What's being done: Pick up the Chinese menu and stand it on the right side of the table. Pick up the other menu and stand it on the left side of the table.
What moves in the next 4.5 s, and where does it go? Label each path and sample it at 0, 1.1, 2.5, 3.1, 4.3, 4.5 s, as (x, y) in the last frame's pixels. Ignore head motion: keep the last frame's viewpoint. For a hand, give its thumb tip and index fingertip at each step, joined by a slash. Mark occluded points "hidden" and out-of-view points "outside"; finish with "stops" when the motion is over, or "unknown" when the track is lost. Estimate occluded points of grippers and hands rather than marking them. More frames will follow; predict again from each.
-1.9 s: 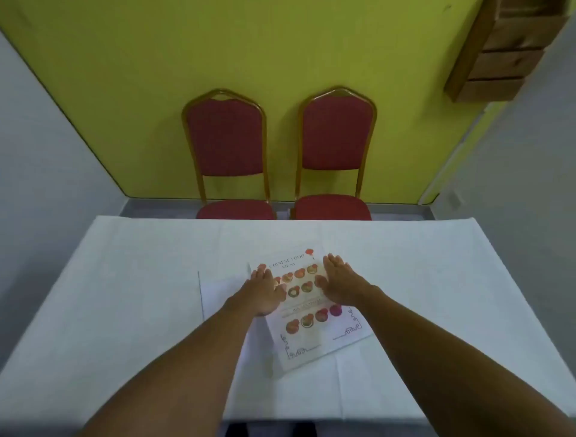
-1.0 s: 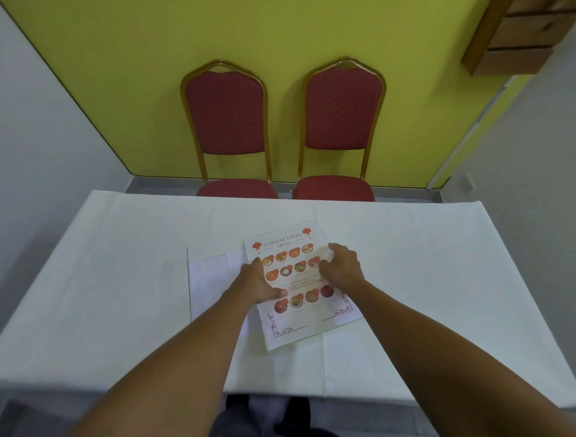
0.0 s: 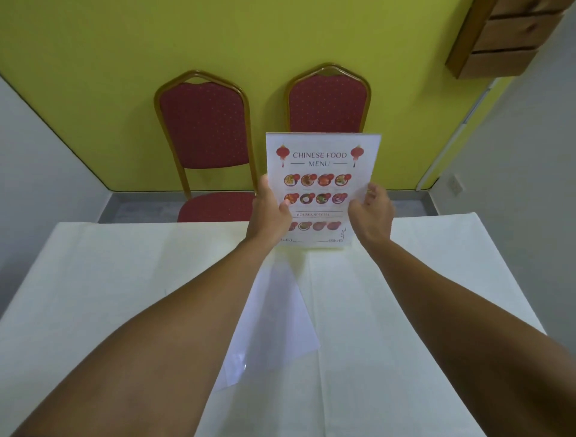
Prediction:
Thai food menu in clear stand: (263, 323) (263, 323) (263, 323) (263, 323) (223, 293) (206, 257)
left hand: (281, 200)/(268, 175) (288, 237)/(275, 206) (268, 289)/(259, 260) (243, 358)/(229, 322) (201, 317)/(215, 298) (188, 275)/(188, 263)
right hand: (356, 202)/(363, 185) (345, 231)/(352, 209) (318, 291)/(322, 257) (283, 346)/(296, 310) (302, 297)/(290, 271) (267, 276)/(266, 272)

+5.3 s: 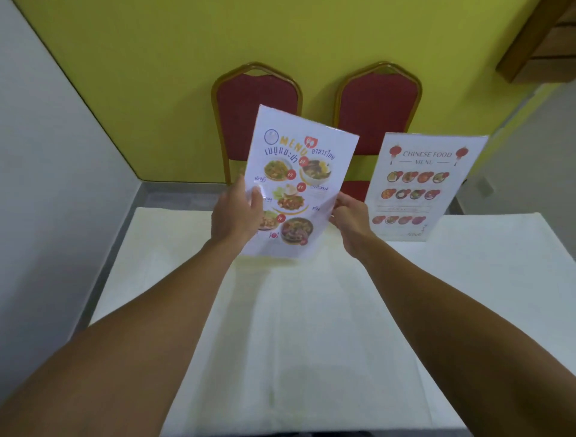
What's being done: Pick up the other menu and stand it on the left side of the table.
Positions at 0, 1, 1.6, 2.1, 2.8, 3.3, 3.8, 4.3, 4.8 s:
Thai food menu in clear stand: (292, 187) (306, 192) (304, 188) (304, 187) (301, 190) (301, 190) (301, 190) (304, 190) (266, 182)
left hand: (255, 187)/(247, 183) (280, 216)/(268, 194) (285, 213)/(266, 189) (284, 213)/(264, 185) (282, 245)/(265, 221) (313, 251)/(294, 226) (311, 246)/(293, 224) (281, 221)/(246, 196) (238, 209)/(226, 187)
right hand: (334, 222)/(318, 199) (348, 218)/(344, 195) (347, 215)/(345, 199) (349, 216)/(343, 202) (345, 233)/(341, 217) (353, 245)/(358, 225) (355, 248)/(356, 224) (334, 218)/(338, 201) (295, 210)/(294, 191)

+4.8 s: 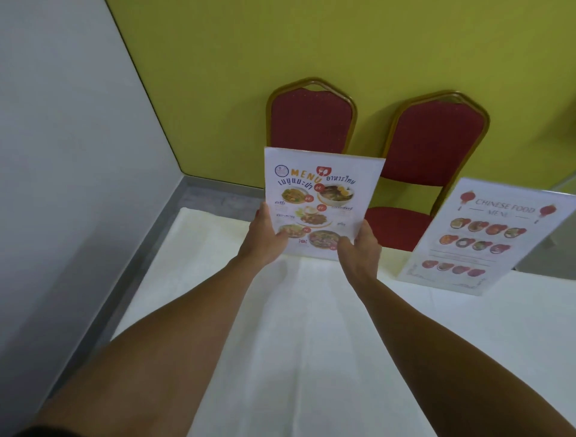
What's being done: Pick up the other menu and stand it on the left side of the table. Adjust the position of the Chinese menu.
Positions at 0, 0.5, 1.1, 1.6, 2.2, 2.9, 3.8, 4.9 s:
Chinese food menu in clear stand: (479, 239) (479, 239) (479, 239) (479, 239) (479, 239) (479, 239) (479, 239) (466, 236)
Thai food menu in clear stand: (316, 206) (247, 199) (236, 200) (232, 195) (233, 196) (229, 209) stops
left hand: (283, 231)/(275, 205) (206, 224)/(201, 197) (191, 241)/(193, 206) (189, 235)/(189, 200) (192, 237)/(189, 203) (190, 255)/(189, 233) (377, 286)/(365, 256) (432, 270)/(431, 234)
right hand: (343, 243)/(345, 221) (263, 235)/(271, 212) (250, 241)/(262, 218) (245, 240)/(259, 218) (242, 241)/(255, 219) (265, 265)/(280, 232) (426, 292)/(431, 265) (484, 274)/(506, 258)

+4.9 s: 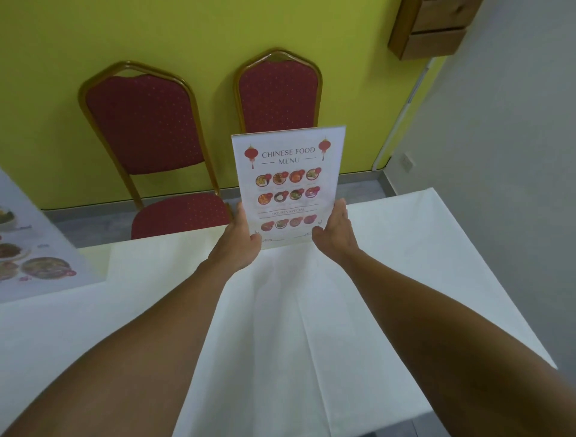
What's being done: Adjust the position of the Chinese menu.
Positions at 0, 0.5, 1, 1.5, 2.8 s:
Chinese food menu in clear stand: (288, 189) (320, 183) (389, 170) (404, 167) (412, 168)
left hand: (255, 235)/(247, 199) (303, 227)/(288, 199) (377, 212)/(366, 183) (395, 209)/(379, 176) (402, 218)/(387, 185)
right hand: (302, 221)/(321, 199) (358, 213)/(360, 193) (423, 198)/(428, 179) (432, 196)/(443, 174) (445, 206)/(452, 181)

